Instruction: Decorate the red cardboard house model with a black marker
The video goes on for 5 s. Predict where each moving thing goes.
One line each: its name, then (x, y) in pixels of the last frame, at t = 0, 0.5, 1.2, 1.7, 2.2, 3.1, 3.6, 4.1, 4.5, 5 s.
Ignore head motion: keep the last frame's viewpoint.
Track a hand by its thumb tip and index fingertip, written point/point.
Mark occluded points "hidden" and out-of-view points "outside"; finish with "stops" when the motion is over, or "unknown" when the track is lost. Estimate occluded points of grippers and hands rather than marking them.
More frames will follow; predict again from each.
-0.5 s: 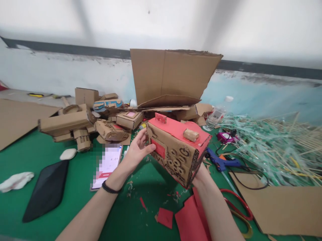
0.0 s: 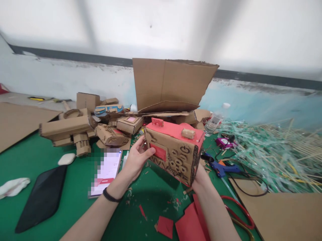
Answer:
red and brown cardboard model: (174, 149) (167, 140) (168, 141) (167, 140) (179, 139) (185, 141) (173, 135) (170, 136) (172, 139) (165, 151)
white-barreled marker: hidden (200, 162) (199, 161) (196, 160) (211, 161) (210, 162) (209, 162) (193, 158) (199, 161) (210, 173)
black marker cap: hidden (205, 183) (205, 178) (202, 179) (221, 172) (217, 179) (214, 183) (184, 177) (190, 179) (214, 204)
left hand: (156, 148)/(153, 135) (154, 143)/(144, 132) (155, 145)/(142, 131) (153, 143)/(142, 130) (158, 167)/(155, 135) (157, 154)/(146, 129) (156, 151)/(141, 133) (160, 154)/(151, 136) (131, 142)/(131, 125) (147, 139)/(140, 128)
right hand: (186, 148)/(179, 151) (190, 147)/(191, 142) (193, 147)/(187, 144) (191, 147)/(187, 143) (207, 145)/(197, 140) (189, 144)/(180, 145) (202, 146)/(197, 141) (180, 148)/(194, 137) (185, 148)/(199, 137) (205, 153)/(202, 143)

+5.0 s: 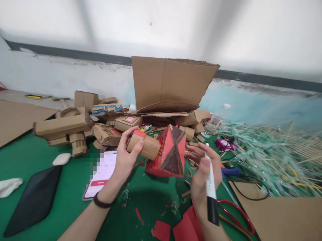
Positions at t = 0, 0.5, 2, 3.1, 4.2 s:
red and brown cardboard model: (164, 152) (162, 179) (161, 182) (160, 182) (159, 181)
white-barreled marker: (210, 177) (225, 177) (228, 178) (224, 178) (226, 178)
black marker cap: (213, 210) (253, 223) (279, 199) (276, 197) (279, 200)
left hand: (144, 140)/(138, 128) (148, 149)/(148, 134) (142, 144)/(148, 134) (143, 142)/(147, 134) (142, 141)/(147, 134)
right hand: (204, 155)/(201, 144) (219, 158)/(216, 150) (209, 154)/(203, 167) (205, 156)/(200, 168) (207, 155)/(203, 168)

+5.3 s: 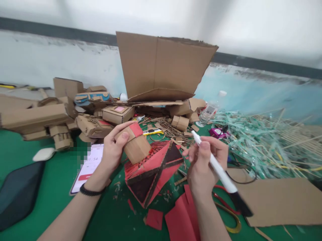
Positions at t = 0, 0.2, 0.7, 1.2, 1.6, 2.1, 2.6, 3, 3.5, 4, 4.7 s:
red and brown cardboard model: (150, 166) (145, 154) (146, 168) (147, 170) (148, 169) (148, 155) (147, 148) (152, 146) (153, 147) (159, 150) (160, 148)
white-barreled marker: (214, 163) (208, 152) (190, 154) (189, 155) (207, 153) (204, 153) (183, 151) (186, 146) (188, 147) (203, 149) (199, 154)
black marker cap: (241, 204) (217, 188) (201, 191) (203, 194) (224, 183) (204, 186) (178, 177) (183, 163) (185, 170) (198, 171) (212, 191)
left hand: (127, 131)/(131, 123) (119, 128)/(121, 120) (124, 135)/(129, 126) (126, 135)/(131, 127) (126, 134)/(132, 127) (119, 130)/(121, 123) (128, 142)/(124, 128) (127, 153)/(131, 130) (135, 131)/(140, 127) (141, 133)/(143, 126) (138, 132)/(143, 126)
right hand: (203, 140)/(203, 141) (199, 138)/(202, 130) (172, 149)/(176, 137) (171, 149)/(173, 143) (199, 136)/(193, 138) (194, 138)/(196, 137) (166, 143)/(173, 137) (175, 138)/(179, 135) (176, 140)/(181, 134) (193, 137)/(199, 131) (189, 143)/(193, 135)

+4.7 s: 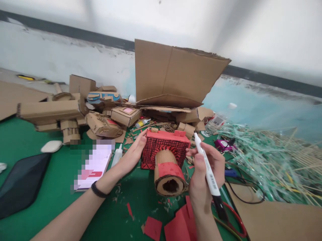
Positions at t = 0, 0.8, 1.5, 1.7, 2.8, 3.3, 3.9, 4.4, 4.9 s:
red and brown cardboard model: (165, 155) (163, 151) (158, 141) (158, 142) (161, 141) (161, 143) (164, 141) (158, 143) (148, 131)
white-barreled marker: (207, 167) (208, 157) (170, 190) (177, 189) (187, 154) (188, 155) (192, 154) (197, 162) (178, 154)
black marker cap: (220, 208) (216, 199) outside outside (179, 181) (180, 181) (185, 179) (191, 196) (180, 168)
left hand: (145, 136)/(149, 130) (149, 135)/(149, 132) (148, 135)/(145, 135) (150, 138)/(145, 134) unknown
right hand: (197, 154)/(201, 145) (205, 159)/(208, 141) (161, 183)/(164, 176) (169, 179)/(170, 172) (175, 152)/(182, 143) (175, 152)/(182, 143) (179, 150)/(186, 144) (185, 159)/(190, 149) (176, 155)/(174, 147)

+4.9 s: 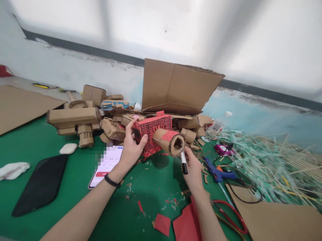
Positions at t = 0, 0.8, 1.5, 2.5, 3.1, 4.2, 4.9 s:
red and brown cardboard model: (156, 135) (164, 144) stops
white-barreled marker: (183, 156) (209, 157) (216, 178) (183, 236) (170, 206) (137, 164) (157, 177)
black marker cap: (185, 169) (172, 172) (163, 174) (141, 194) (147, 182) (142, 175) (175, 175)
left hand: (147, 134)/(137, 119) (180, 181)/(179, 163) (174, 180)/(174, 178) (160, 180)/(165, 203) (142, 166)/(143, 166) (132, 149)/(132, 137) (143, 181)/(146, 168)
right hand: (181, 156)/(179, 149) (190, 164)/(198, 157) (207, 171)/(196, 173) (183, 229)/(173, 221) (172, 201)/(167, 196) (171, 201)/(167, 191) (165, 174)/(164, 169)

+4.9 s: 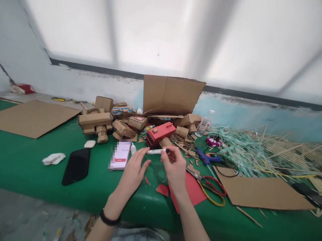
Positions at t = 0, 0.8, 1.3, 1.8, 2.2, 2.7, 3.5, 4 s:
white-barreled marker: (156, 152) (173, 148) (185, 145) (182, 148) (182, 144) (174, 147) (195, 133) (174, 123)
black marker cap: (169, 151) (166, 155) (164, 158) (165, 160) (163, 158) (160, 157) (216, 141) (188, 128)
left hand: (148, 160)/(149, 153) (176, 179)/(163, 189) (174, 159)/(177, 159) (174, 159)/(180, 163) (172, 154)/(173, 160) (165, 154)/(168, 152) (161, 141)/(152, 125) (160, 144)/(156, 131)

